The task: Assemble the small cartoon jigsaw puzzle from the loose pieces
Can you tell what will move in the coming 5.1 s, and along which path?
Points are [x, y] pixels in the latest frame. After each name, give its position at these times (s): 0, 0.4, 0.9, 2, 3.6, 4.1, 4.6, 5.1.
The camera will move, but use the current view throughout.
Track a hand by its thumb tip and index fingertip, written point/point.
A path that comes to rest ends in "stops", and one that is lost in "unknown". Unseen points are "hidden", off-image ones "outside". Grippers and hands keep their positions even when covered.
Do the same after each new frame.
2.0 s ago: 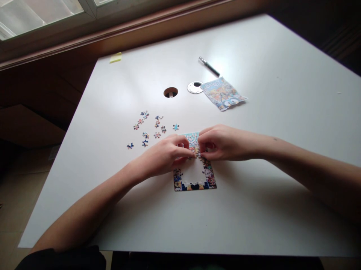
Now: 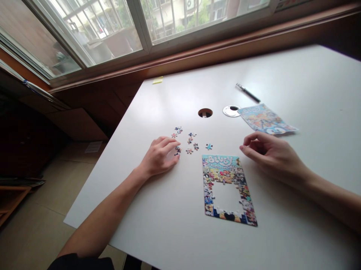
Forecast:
left hand: [177, 155]/[181, 145] [175, 153]/[178, 143] [165, 144]/[170, 140] [169, 147]/[173, 144] [165, 145]/[170, 138] [167, 146]/[171, 140] [173, 151]/[177, 146] [174, 151]/[178, 147]

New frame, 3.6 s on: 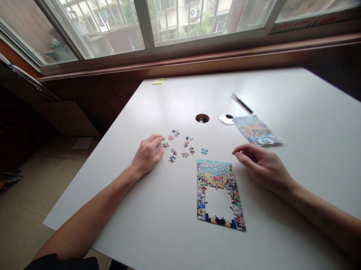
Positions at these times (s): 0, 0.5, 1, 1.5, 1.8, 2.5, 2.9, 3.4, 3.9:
left hand: [162, 147]/[167, 140] [163, 147]/[168, 142] [170, 153]/[174, 149] [170, 154]/[174, 150] [170, 153]/[174, 150] [170, 154]/[174, 150] [170, 154]/[174, 150] [169, 154]/[174, 150] [152, 147]/[166, 142]

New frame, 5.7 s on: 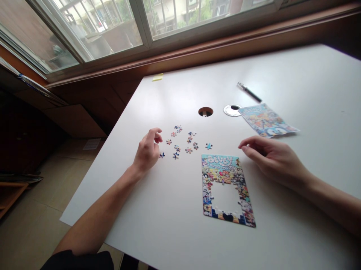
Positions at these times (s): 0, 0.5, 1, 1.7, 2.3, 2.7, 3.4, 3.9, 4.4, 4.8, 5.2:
beige multicolored jigsaw piece: [188, 150] [188, 150] [188, 150] [194, 163] [195, 166] [216, 183] [218, 185] [216, 184] [218, 184] [219, 186] [207, 172]
left hand: [152, 145]/[162, 133] [154, 145]/[163, 136] [156, 145]/[165, 145] [187, 165]/[196, 165] [192, 165]/[194, 165] [213, 184]/[214, 182] [213, 189]/[216, 188] [210, 184]/[213, 179] [216, 185]/[215, 183] [217, 183]/[211, 184] [215, 182]/[210, 185]
right hand: [244, 148]/[241, 149] [243, 148]/[240, 149] [243, 148]/[240, 149] [242, 148]/[240, 150] [244, 149]/[239, 151] [242, 149]/[239, 151] [242, 149]/[239, 151] [241, 154]/[238, 155] [228, 183]/[218, 183] stops

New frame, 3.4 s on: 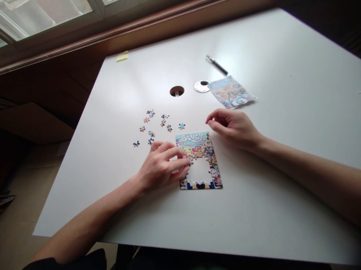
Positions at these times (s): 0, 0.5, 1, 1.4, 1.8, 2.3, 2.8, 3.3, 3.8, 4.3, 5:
beige multicolored jigsaw piece: [191, 161] [189, 161] [190, 160] [191, 162] [179, 151] [167, 140] [166, 139] [166, 139] [166, 139] [166, 139] hidden
pink-red jigsaw piece: [146, 120] [146, 120] [146, 120] [146, 120] [146, 120] [146, 120] [145, 121] [184, 153] [191, 154] [191, 153] [188, 159]
left hand: [187, 166]/[189, 164] [184, 162]/[186, 157] [188, 161]/[189, 159] [189, 160]/[185, 161] [188, 159]/[184, 162] [164, 139]/[163, 143] [144, 122]/[146, 121] [185, 154]/[186, 149] [191, 158]/[189, 154] [189, 158]/[188, 153] [181, 159]/[187, 158]
right hand: [210, 123]/[207, 125] [208, 128]/[206, 130] [199, 157]/[191, 159] [199, 157]/[192, 159] [199, 156]/[192, 159] [199, 156]/[191, 159] [198, 156]/[191, 159] [201, 153]/[198, 154] [197, 155]/[197, 156] [198, 153]/[197, 152] [195, 159]/[197, 160]

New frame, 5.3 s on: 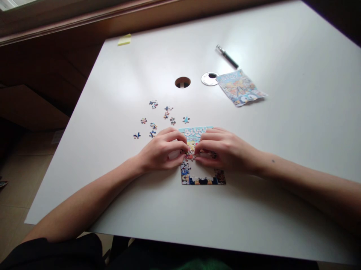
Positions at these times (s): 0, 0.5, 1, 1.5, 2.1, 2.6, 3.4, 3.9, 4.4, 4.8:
right hand: [198, 156]/[200, 156] [201, 153]/[200, 154] [202, 156]/[195, 157] [203, 156]/[196, 157] [206, 151]/[197, 154] [202, 155]/[196, 156] [204, 152]/[195, 154] stops

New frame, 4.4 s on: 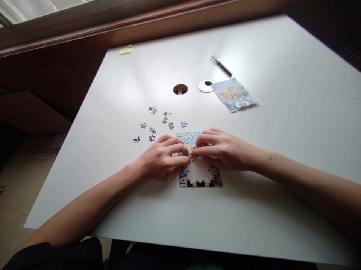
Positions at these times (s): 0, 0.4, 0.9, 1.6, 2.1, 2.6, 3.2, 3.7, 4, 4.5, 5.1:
left hand: [181, 161]/[190, 162] [180, 162]/[189, 163] [180, 162]/[191, 162] [171, 151]/[171, 152] [169, 153]/[167, 153] [167, 155]/[166, 154] stops
right hand: [202, 154]/[194, 157] [201, 155]/[193, 156] [205, 146]/[197, 151] [212, 133]/[209, 131] [210, 132]/[211, 130] stops

